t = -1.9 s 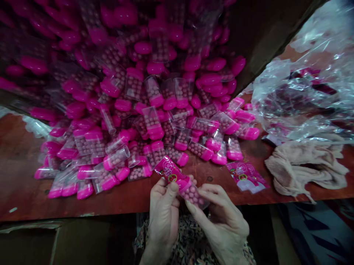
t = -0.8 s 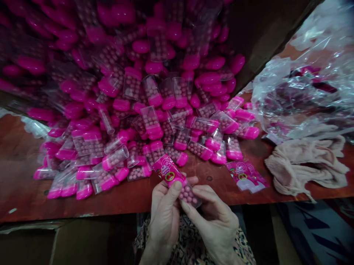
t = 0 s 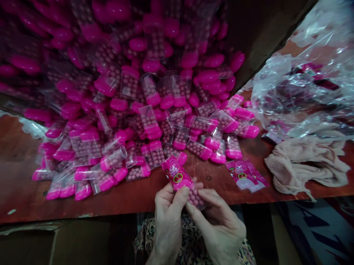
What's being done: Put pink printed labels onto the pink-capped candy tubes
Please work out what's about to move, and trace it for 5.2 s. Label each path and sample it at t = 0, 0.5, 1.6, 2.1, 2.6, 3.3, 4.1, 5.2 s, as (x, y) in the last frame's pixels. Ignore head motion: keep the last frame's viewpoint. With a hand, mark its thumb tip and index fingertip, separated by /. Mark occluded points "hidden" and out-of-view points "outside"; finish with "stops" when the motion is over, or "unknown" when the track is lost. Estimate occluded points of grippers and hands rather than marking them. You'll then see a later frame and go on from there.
pink-capped candy tube: (191, 193) (189, 190) (183, 200) (184, 197) (178, 195) (176, 194) (184, 192) (183, 185)
pink printed label: (175, 173) (171, 174) (174, 172) (172, 172) (164, 172) (163, 174) (174, 174) (178, 173)
left hand: (187, 184)/(191, 177) (186, 185)/(188, 180) (179, 182)/(188, 181) (175, 181)/(185, 180) (166, 177)/(181, 178) (163, 179)/(173, 175) (175, 185)/(182, 177) (178, 180)/(184, 178)
right hand: (189, 204)/(196, 194) (188, 201)/(193, 190) (183, 213)/(188, 192) (187, 210)/(192, 190) (184, 209)/(185, 188) (185, 209)/(185, 190) (189, 205)/(192, 187) (184, 199)/(188, 180)

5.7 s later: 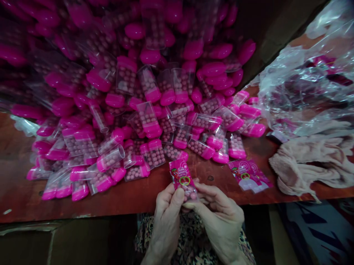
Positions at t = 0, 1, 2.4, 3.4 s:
pink-capped candy tube: (186, 187) (187, 192) (174, 192) (172, 197)
pink printed label: (181, 175) (185, 188) (174, 191) (172, 197)
left hand: (183, 186)/(192, 180) (186, 196)/(190, 185) (167, 187)/(162, 176) (159, 180)/(162, 177)
right hand: (186, 199)/(193, 186) (190, 206)/(201, 190) (184, 200)/(182, 190) (178, 204)/(172, 196)

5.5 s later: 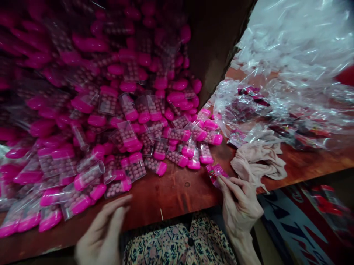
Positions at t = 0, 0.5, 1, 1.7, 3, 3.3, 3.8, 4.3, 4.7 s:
pink printed label: (217, 174) (189, 182) (170, 190) (147, 197) (139, 193) (141, 191) (137, 187) (133, 186) (130, 185)
pink-capped candy tube: (155, 166) (155, 166) (155, 166) (155, 166) (170, 182) (171, 181) (170, 181) (167, 185) (167, 199)
left hand: (135, 204)/(137, 198) (194, 183)/(196, 180) (175, 185)/(174, 189) (146, 186)/(145, 190) (134, 181)/(136, 183) (135, 179)/(136, 180) (128, 177)/(129, 177) (123, 178)/(125, 178) (121, 177)/(125, 178)
right hand: (219, 179)/(217, 174) (200, 193)/(195, 186) (181, 195)/(178, 201) (161, 195)/(157, 207) (179, 185)/(166, 177) (169, 183)/(167, 177) (169, 187)/(182, 169) (166, 190)/(174, 175) (161, 207)/(167, 186)

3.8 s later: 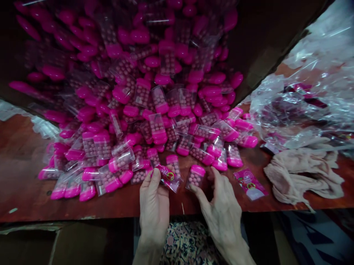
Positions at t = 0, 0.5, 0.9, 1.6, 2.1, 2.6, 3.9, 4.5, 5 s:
pink printed label: (168, 177) (164, 176) (162, 174) (170, 174) (173, 169) (175, 168) (178, 172) (189, 178) (175, 175)
pink-capped candy tube: (195, 178) (191, 181) (193, 195) (187, 194) (188, 192) (187, 192) (189, 192) (195, 201) (185, 198)
left hand: (158, 167)/(158, 167) (153, 167)/(155, 167) (152, 166)/(155, 168) (165, 168)/(166, 170) (181, 172)/(175, 162) (184, 171)/(180, 162) (187, 182)/(190, 174) (196, 193)/(204, 185) (191, 185)/(198, 184)
right hand: (196, 183)/(209, 167) (192, 186)/(199, 172) (189, 201)/(193, 182) (185, 200)/(187, 181) (190, 199)/(187, 179) (186, 199)/(184, 181) (191, 198)/(186, 192) (196, 207)/(192, 187) (186, 204)/(182, 181)

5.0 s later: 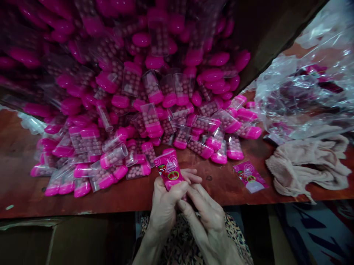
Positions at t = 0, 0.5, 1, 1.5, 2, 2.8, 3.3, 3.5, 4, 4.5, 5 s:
pink printed label: (170, 171) (174, 173) (172, 169) (173, 173) (166, 175) (174, 168) (191, 171) (191, 170) (187, 168) (187, 168) (185, 172)
pink-capped candy tube: (180, 194) (183, 196) (185, 191) (191, 190) (184, 194) (189, 188) (192, 201) (190, 201) (188, 196) stops
left hand: (187, 181)/(194, 181) (192, 188)/(199, 184) (182, 183)/(195, 175) (183, 182)/(190, 175) (184, 185)/(190, 182) (185, 186)/(187, 173) (191, 187)/(200, 191) (188, 181)/(199, 194) (188, 179)/(195, 190) (190, 181)/(195, 192) (188, 184)/(191, 194)
right hand: (182, 200)/(177, 177) (184, 199)/(178, 185) (189, 196)/(180, 183) (190, 197)/(185, 177) (184, 200)/(181, 175) (192, 196)/(187, 177) (203, 188)/(199, 182) (208, 191)/(199, 181) (203, 183)/(195, 181) (202, 185)/(195, 181) (200, 185)/(193, 183)

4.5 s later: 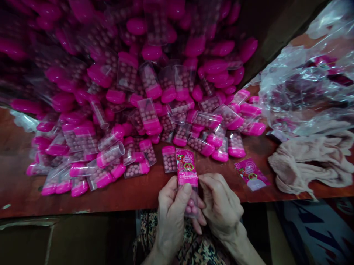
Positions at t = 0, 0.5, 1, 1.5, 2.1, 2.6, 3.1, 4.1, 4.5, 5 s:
pink printed label: (186, 167) (184, 170) (181, 169) (172, 164) (171, 161) (172, 163) (162, 168) (177, 179) (180, 178) (175, 181)
pink-capped candy tube: (189, 197) (186, 197) (184, 193) (175, 188) (181, 180) (186, 184) (178, 186) (181, 186) (182, 183) (176, 182)
left hand: (190, 180)/(195, 191) (188, 183)/(191, 194) (184, 180)/(187, 184) (175, 175)/(177, 180) (170, 174)/(176, 167) (177, 175)/(180, 173) (173, 174)/(178, 172) (181, 180)/(191, 182) (183, 179)/(195, 177) (174, 175)/(172, 172)
right hand: (202, 184)/(195, 180) (200, 184)/(192, 182) (197, 183)/(189, 182) (191, 185)/(183, 182) (183, 186)/(182, 179) (187, 193)/(183, 183) (180, 198)/(176, 186) (173, 202)/(180, 198) (176, 195)/(180, 190) (179, 192)/(179, 194)

